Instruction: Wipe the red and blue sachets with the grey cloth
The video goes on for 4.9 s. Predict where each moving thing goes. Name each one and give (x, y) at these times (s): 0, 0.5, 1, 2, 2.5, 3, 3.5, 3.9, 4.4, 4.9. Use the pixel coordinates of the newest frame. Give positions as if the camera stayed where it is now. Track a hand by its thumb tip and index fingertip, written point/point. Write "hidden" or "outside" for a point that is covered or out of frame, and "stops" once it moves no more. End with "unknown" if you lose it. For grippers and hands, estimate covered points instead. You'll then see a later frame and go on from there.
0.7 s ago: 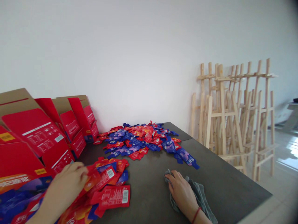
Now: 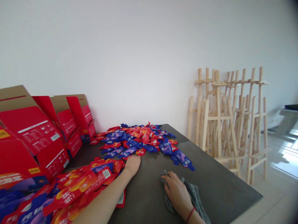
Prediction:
grey cloth: (191, 197) (192, 198) (190, 197) (186, 200) (190, 195) (184, 200) (189, 192) (185, 205) (189, 198) (186, 202)
red sachet: (139, 152) (156, 183) (151, 187) (152, 186) (153, 188) (149, 193) (156, 191) (154, 188) (154, 191) (151, 191)
left hand: (141, 164)/(140, 159) (145, 174)/(151, 168) (140, 187)/(139, 187) (140, 192)/(145, 188) (141, 193)/(146, 186) (142, 196)/(148, 184) (142, 193)/(147, 184) (141, 190)/(147, 184) stops
right hand: (167, 183)/(161, 178) (168, 183)/(161, 178) (167, 182)/(162, 177) (157, 202)/(147, 199) (170, 185)/(164, 183) (151, 193)/(145, 190) (171, 181)/(168, 181) (149, 205)/(144, 203) (168, 185)/(163, 183) (159, 186)/(155, 183)

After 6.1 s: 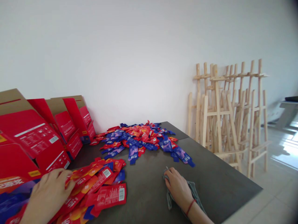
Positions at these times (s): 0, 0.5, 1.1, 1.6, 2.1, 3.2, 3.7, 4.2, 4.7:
grey cloth: (189, 191) (189, 191) (191, 192) (189, 191) (187, 192) (183, 196) (185, 192) (185, 189) (185, 188)
blue sachet: (133, 153) (133, 151) (153, 179) (153, 181) stops
left hand: (80, 176)/(82, 171) (139, 162)/(137, 158) (137, 196)/(146, 194) (147, 196)/(144, 183) (145, 192)/(147, 185) (146, 193)/(148, 183) stops
right hand: (168, 179)/(165, 177) (168, 178)/(165, 177) (169, 176)/(165, 175) (167, 178)/(163, 177) (167, 176)/(165, 178) (167, 172)/(164, 172) (160, 186)/(156, 187) (166, 173)/(161, 171) (165, 172)/(162, 172)

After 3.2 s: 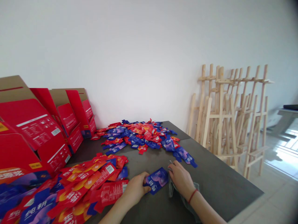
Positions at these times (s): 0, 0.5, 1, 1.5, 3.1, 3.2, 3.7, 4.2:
grey cloth: (185, 195) (188, 191) (188, 188) (187, 187) (183, 189) (184, 188) (185, 188) (186, 187)
blue sachet: (157, 180) (155, 180) (157, 180) (157, 180) (156, 181) (155, 182) (157, 173) (96, 173)
left hand: (148, 190)/(150, 180) (148, 189)/(151, 180) (148, 190)/(151, 180) (148, 190)/(151, 180) (152, 184)/(154, 189) (151, 184)/(154, 189) (145, 173)/(150, 174) (91, 158)/(94, 159)
right hand: (170, 171)/(166, 170) (163, 185)/(159, 185) (169, 172)/(164, 169) (168, 170)/(164, 171) (162, 174)/(156, 173) (159, 175)/(154, 175) (171, 169)/(166, 168) (170, 170)/(165, 168)

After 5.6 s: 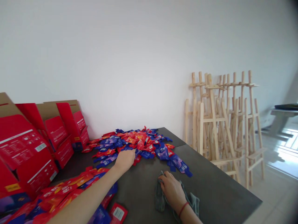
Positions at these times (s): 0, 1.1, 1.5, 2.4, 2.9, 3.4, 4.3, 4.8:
grey cloth: (177, 199) (186, 206) (188, 207) (186, 207) (185, 212) (189, 205) (186, 203) (187, 200)
blue sachet: (128, 149) (152, 206) (148, 209) (147, 205) (148, 199) (148, 200) (148, 198) (126, 200)
left hand: (135, 155)/(134, 156) (137, 206)/(138, 219) (139, 205)/(139, 208) (142, 202)/(141, 202) (140, 202)/(140, 198) (136, 207)/(140, 198) (135, 205)/(139, 195) unknown
right hand: (163, 181)/(158, 180) (168, 192)/(160, 186) (159, 197)/(153, 197) (157, 196)/(152, 194) (152, 214)/(143, 214) (167, 196)/(160, 194) (166, 189)/(161, 188) (169, 187)/(164, 186)

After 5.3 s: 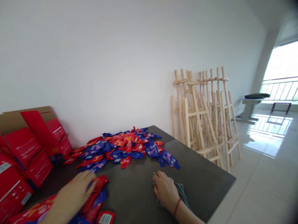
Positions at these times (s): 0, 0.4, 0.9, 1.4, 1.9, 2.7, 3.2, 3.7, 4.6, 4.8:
grey cloth: (178, 194) (177, 195) (177, 194) (177, 193) (176, 195) (175, 199) (175, 192) (167, 202) (172, 200) (172, 200)
blue sachet: (85, 217) outside stops
blue sachet: (152, 150) (151, 148) (149, 179) (142, 178) (146, 177) (139, 203) (145, 200) (135, 206) (140, 201) (139, 202)
right hand: (158, 185)/(154, 183) (157, 185)/(154, 183) (157, 185)/(153, 183) (156, 184)/(154, 184) (157, 185)/(154, 185) (148, 197)/(142, 195) (159, 186)/(154, 185) (136, 204)/(131, 206) (148, 217)/(138, 218) (151, 215)/(144, 217)

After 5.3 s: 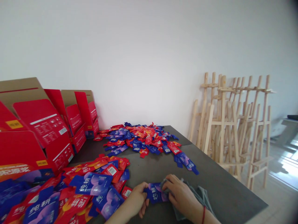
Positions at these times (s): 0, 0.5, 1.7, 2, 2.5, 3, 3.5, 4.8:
grey cloth: (195, 198) (195, 198) (193, 188) (192, 192) (193, 189) (195, 195) (192, 198) (194, 197)
blue sachet: (156, 192) (158, 196) (109, 168) (100, 170) stops
red sachet: hidden hidden hidden (149, 134) (148, 134) (153, 169) (156, 197) (158, 191)
left hand: (149, 195)/(152, 191) (149, 202)/(151, 196) (101, 170)/(100, 172) (86, 166)/(82, 169) (154, 144)/(150, 137) (143, 165)/(144, 156) (149, 200)/(153, 184) (145, 195)/(151, 181)
right hand: (174, 196)/(164, 192) (170, 195)/(167, 199) (175, 187)/(165, 179) (174, 186)/(164, 179) (174, 186)/(164, 178) (174, 185)/(165, 178) (166, 191)/(158, 183) (168, 182)/(163, 181)

